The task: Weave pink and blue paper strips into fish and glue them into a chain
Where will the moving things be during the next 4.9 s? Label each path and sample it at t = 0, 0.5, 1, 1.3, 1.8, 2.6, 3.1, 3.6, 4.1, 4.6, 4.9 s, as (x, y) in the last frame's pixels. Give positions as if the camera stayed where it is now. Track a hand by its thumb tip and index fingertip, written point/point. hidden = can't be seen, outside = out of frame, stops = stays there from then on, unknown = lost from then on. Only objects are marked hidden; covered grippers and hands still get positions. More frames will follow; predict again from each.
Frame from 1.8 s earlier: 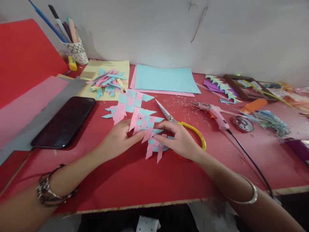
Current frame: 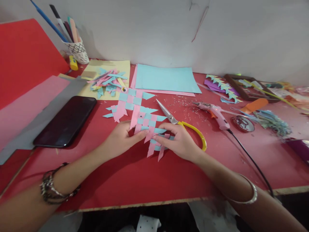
left hand: (148, 130)/(143, 138) (149, 133)/(139, 140) (149, 134)/(144, 139) (149, 134)/(145, 138) (150, 134)/(141, 140) (150, 134)/(147, 135) (148, 130)/(140, 138) (147, 128)/(138, 139) (146, 127)/(138, 139) (148, 130)/(144, 133) (146, 128)/(132, 137)

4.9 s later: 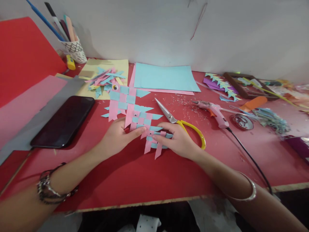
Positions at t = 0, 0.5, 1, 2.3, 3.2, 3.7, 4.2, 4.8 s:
pink and blue woven paper fish chain: (139, 119) (141, 121) (141, 121) (160, 106) (156, 109) (156, 108) (149, 114) (144, 117)
left hand: (145, 127)/(131, 136) (149, 132)/(140, 138) (149, 135)/(133, 140) (139, 120)/(134, 128) (142, 124)/(133, 128) (132, 112)/(128, 125) (141, 121)/(148, 135) (151, 132)/(148, 140)
right hand: (151, 136)/(158, 139) (152, 136)/(156, 139) (151, 135)/(154, 138) (166, 122)/(170, 124) (162, 126)/(164, 127) (162, 126)/(163, 127) (157, 132)/(160, 134) (153, 136)/(155, 137)

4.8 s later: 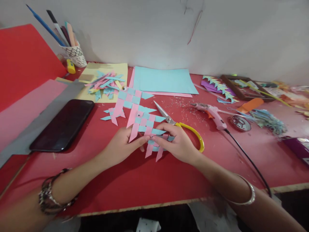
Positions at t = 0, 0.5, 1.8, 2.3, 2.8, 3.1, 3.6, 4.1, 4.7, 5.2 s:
pink and blue woven paper fish chain: (143, 120) (143, 119) (158, 109) (156, 109) (145, 118) (145, 118) (145, 118) (148, 116) (159, 107) (158, 108)
left hand: (150, 135)/(147, 142) (148, 135)/(148, 131) (142, 128)/(141, 136) (141, 124)/(136, 144) (150, 135)/(149, 138) (149, 134)/(145, 141) (146, 134)/(142, 142) (145, 130)/(141, 136) (136, 121)/(134, 129) (140, 126)/(140, 140)
right hand: (152, 138)/(154, 140) (152, 138)/(155, 140) (161, 126)/(165, 129) (159, 128)/(163, 129) (152, 136)/(154, 138) (152, 136)/(154, 138) (152, 135)/(155, 137) (154, 134)/(157, 135) (164, 126)/(169, 128) (161, 127)/(166, 128)

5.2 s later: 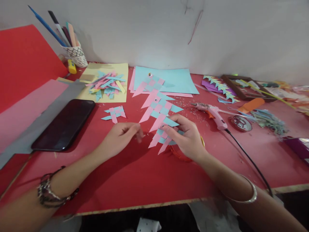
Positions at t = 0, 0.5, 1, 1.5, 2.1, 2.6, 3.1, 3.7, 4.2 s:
pink and blue woven paper fish chain: (158, 108) (144, 118) (144, 118) (144, 118) (143, 118) (151, 111) (152, 111) (147, 117) (143, 119)
left hand: (140, 126)/(140, 139) (150, 135)/(149, 140) (149, 134)/(142, 140) (145, 133)/(137, 143) (147, 135)/(138, 139) (146, 134)/(139, 136) (137, 121)/(130, 138) (146, 133)/(143, 140) (147, 135)/(136, 141)
right hand: (161, 127)/(166, 128) (153, 136)/(156, 138) (150, 139)/(157, 141) (151, 138)/(157, 141) (151, 139)/(157, 141) (157, 131)/(162, 134) (158, 131)/(164, 134) (151, 136)/(157, 140) (150, 139)/(158, 143)

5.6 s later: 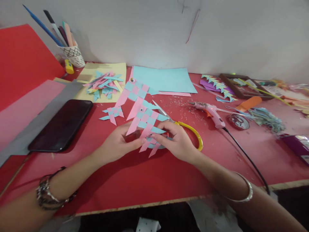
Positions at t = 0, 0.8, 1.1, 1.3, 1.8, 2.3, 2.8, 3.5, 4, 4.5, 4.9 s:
left hand: (147, 138)/(147, 139) (148, 134)/(145, 135) (148, 134)/(148, 133) (148, 134)/(148, 132) (143, 130)/(143, 131) (143, 132)/(143, 138) (148, 135)/(146, 136) (148, 133)/(147, 135) (144, 130)/(139, 136) (145, 131)/(139, 138) (138, 123)/(131, 139)

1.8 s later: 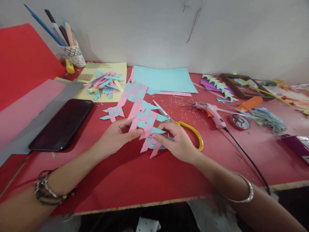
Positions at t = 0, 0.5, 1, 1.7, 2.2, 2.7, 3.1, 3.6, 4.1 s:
pink and blue woven paper fish chain: (144, 116) (147, 115) (142, 118) (141, 118) (143, 117) (143, 118) (142, 118) (141, 119) (138, 119)
left hand: (144, 130)/(143, 131) (143, 131)/(144, 138) (149, 135)/(146, 136) (149, 133)/(148, 134) (145, 130)/(140, 135) (145, 130)/(139, 137) (139, 123)/(132, 139) (148, 137)/(145, 139) (149, 136)/(147, 134)

